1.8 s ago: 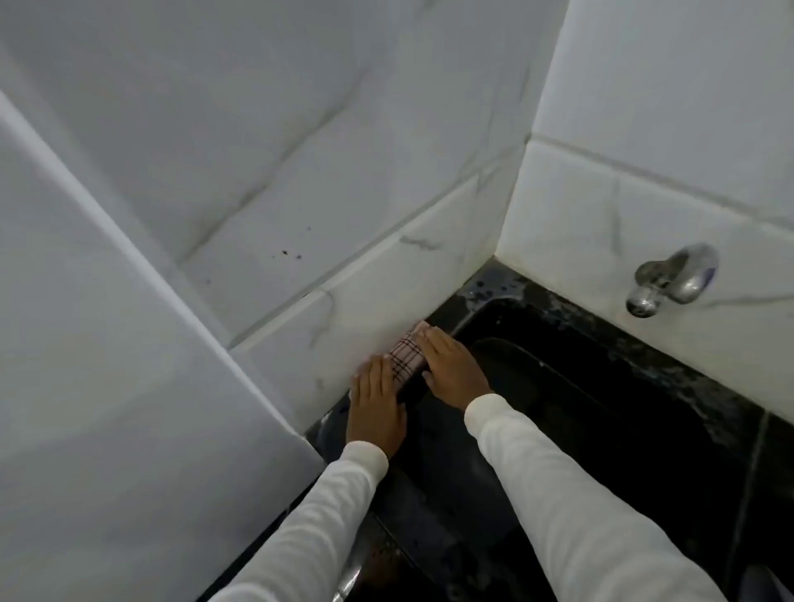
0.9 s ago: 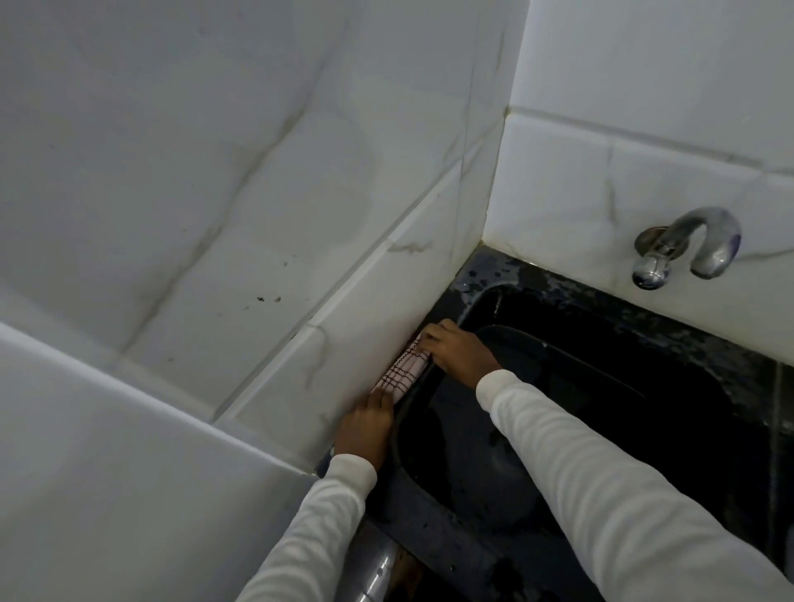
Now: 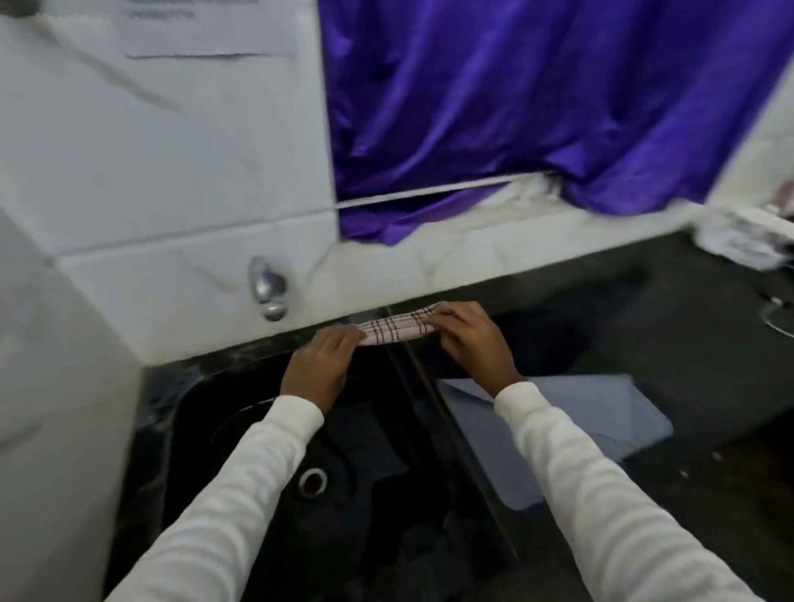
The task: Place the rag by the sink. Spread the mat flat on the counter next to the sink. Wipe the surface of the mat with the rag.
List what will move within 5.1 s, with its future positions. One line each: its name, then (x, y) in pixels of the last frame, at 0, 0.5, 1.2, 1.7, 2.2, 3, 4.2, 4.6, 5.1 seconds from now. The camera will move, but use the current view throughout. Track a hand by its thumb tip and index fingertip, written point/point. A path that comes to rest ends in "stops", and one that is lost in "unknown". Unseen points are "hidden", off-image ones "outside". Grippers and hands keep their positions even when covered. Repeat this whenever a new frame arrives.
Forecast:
pink plaid rag: (397, 328) (648, 333) (687, 371) (672, 367) (670, 370) (670, 370) (644, 350) (650, 347) (630, 329)
grey ribbed silicone mat: (552, 428) (552, 428) (552, 428) (552, 428) (553, 431) (548, 414) (552, 406) stops
left hand: (340, 359)/(358, 335) (567, 345)/(596, 328) (629, 357)/(646, 350) (617, 364)/(635, 352) (469, 384)/(463, 363) (449, 373)/(444, 366) (461, 399)/(452, 380) (463, 400)/(455, 384) (459, 387)/(451, 374)
right hand: (445, 330)/(432, 318) (694, 357)/(683, 340) (709, 416)/(705, 397) (688, 401)/(686, 395) (628, 416)/(607, 389) (594, 343)/(602, 350) (638, 365)/(639, 348) (660, 367)/(649, 356) (612, 314)/(601, 308)

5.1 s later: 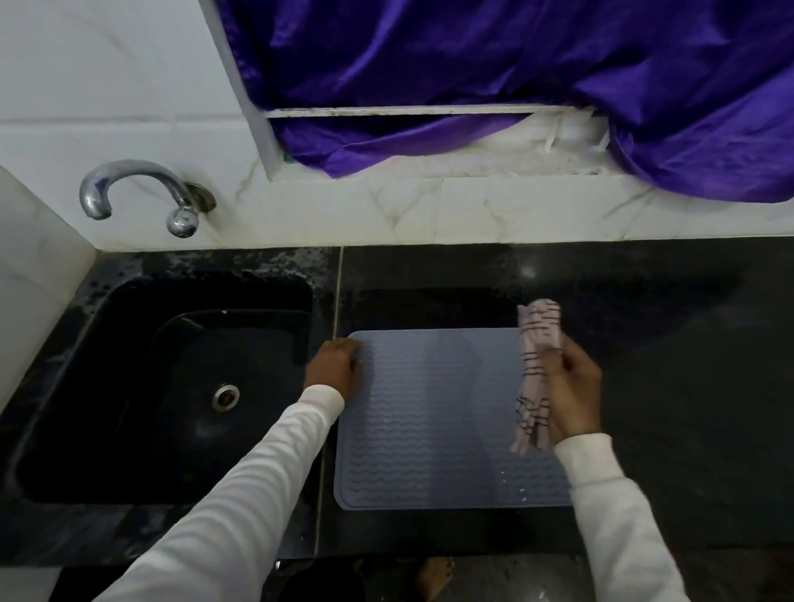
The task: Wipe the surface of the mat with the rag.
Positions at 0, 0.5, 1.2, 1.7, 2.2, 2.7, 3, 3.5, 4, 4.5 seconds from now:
pink plaid rag: (536, 372) (365, 346) (416, 343) (504, 345) (543, 346) (381, 339) (367, 349) (397, 349) (474, 350) (539, 354)
right hand: (544, 341)/(536, 328) (357, 380)/(361, 343) (421, 367)/(415, 338) (514, 371)/(503, 340) (550, 369)/(542, 339) (387, 358)/(382, 328) (364, 377)/(363, 343) (408, 372)/(398, 335) (486, 374)/(472, 340) (547, 379)/(534, 348)

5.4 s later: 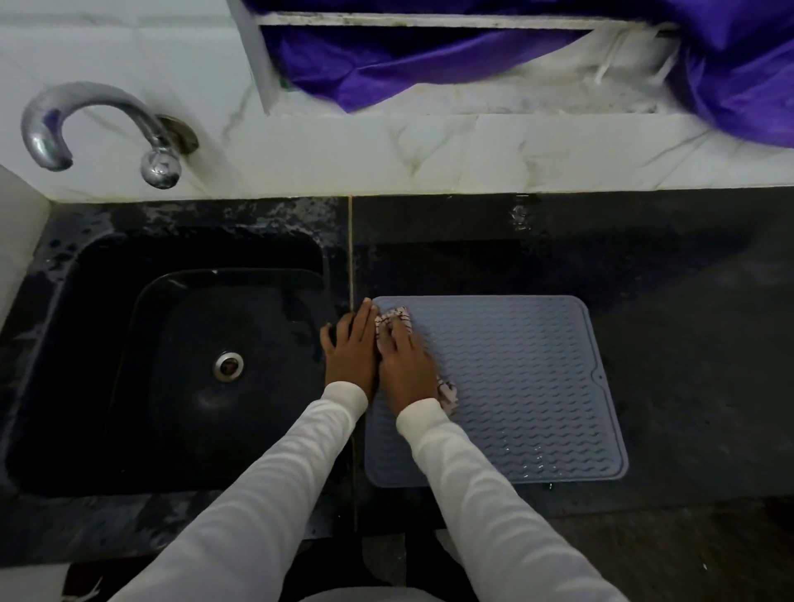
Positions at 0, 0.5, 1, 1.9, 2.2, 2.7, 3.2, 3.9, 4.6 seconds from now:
pink plaid rag: (402, 338) (444, 329) (512, 329) (496, 321) (392, 328) (460, 326) (554, 324) (470, 323) (463, 329)
right hand: (386, 355)/(386, 319) (453, 354)/(439, 317) (520, 353)/(506, 316) (500, 306)/(484, 281) (391, 348)/(387, 312) (477, 380)/(456, 311) (562, 346)/(551, 308) (475, 324)/(461, 300) (470, 353)/(452, 320)

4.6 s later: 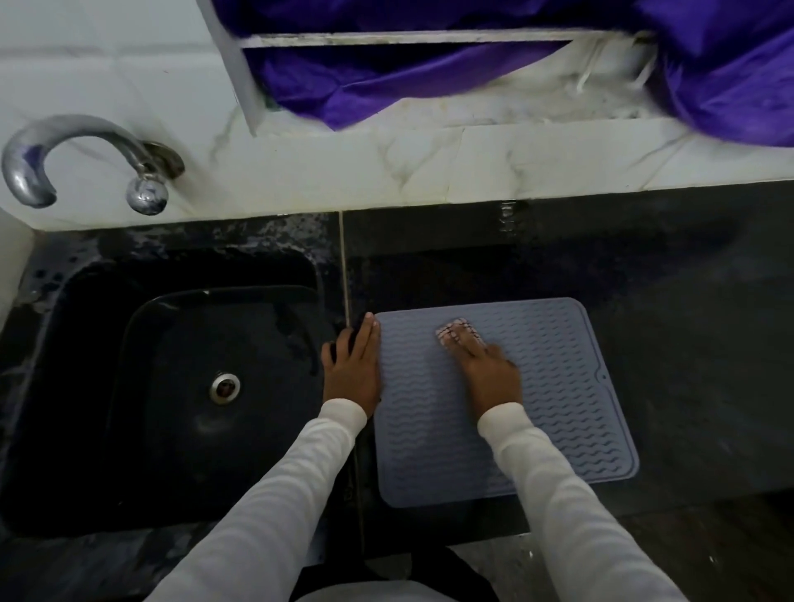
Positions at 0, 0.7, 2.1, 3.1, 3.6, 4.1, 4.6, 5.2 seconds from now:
pink plaid rag: (460, 340) (575, 332) (472, 336) (405, 357) (470, 347) (575, 339) (493, 331) (406, 369)
right hand: (469, 364)/(449, 331) (575, 349)/(573, 317) (489, 364)/(473, 335) (406, 382)/(403, 346) (478, 396)/(471, 341) (590, 350)/(580, 333) (500, 338)/(489, 317) (410, 383)/(404, 350)

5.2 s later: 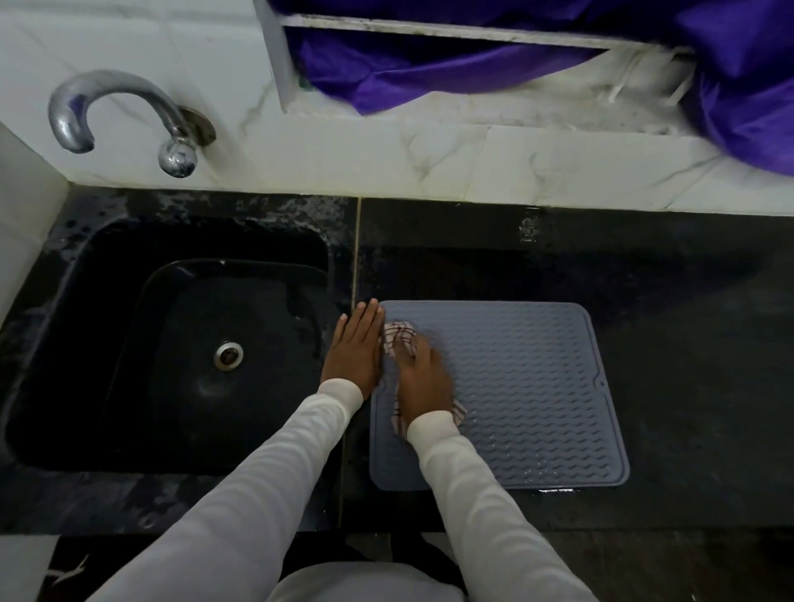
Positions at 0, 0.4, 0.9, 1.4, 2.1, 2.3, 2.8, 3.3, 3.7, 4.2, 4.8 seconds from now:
pink plaid rag: (403, 356) (518, 360) (585, 369) (442, 393) (507, 383) (550, 389) (557, 380) (401, 376) (502, 384) (586, 381) (441, 399)
right hand: (406, 370)/(404, 338) (514, 346)/(526, 349) (589, 342)/(591, 347) (441, 364)/(434, 348) (497, 372)/(507, 361) (545, 349)/(560, 366) (565, 335)/(572, 352) (401, 386)/(403, 355) (505, 355)/(516, 373) (599, 350)/(607, 372) (436, 370)/(440, 359)

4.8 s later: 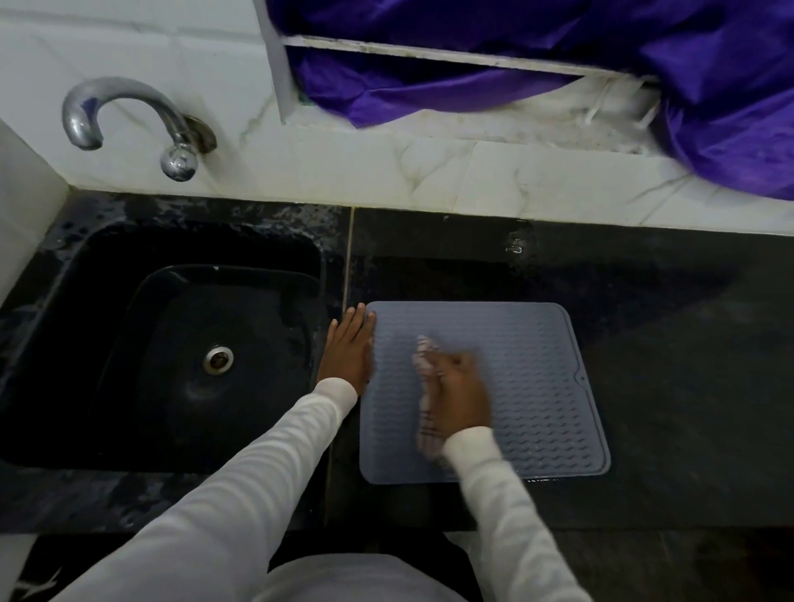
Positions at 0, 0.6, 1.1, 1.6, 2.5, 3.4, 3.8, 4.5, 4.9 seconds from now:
pink plaid rag: (428, 397) (436, 394) (555, 396) (545, 392) (468, 406) (535, 395) (376, 397) (483, 400) (402, 364)
right hand: (423, 368)/(427, 358) (445, 396)/(443, 371) (561, 374)/(569, 358) (559, 369)/(561, 353) (473, 384)/(476, 378) (538, 359)/(545, 353) (373, 394)/(380, 377) (487, 370)/(496, 356) (403, 369)/(407, 353)

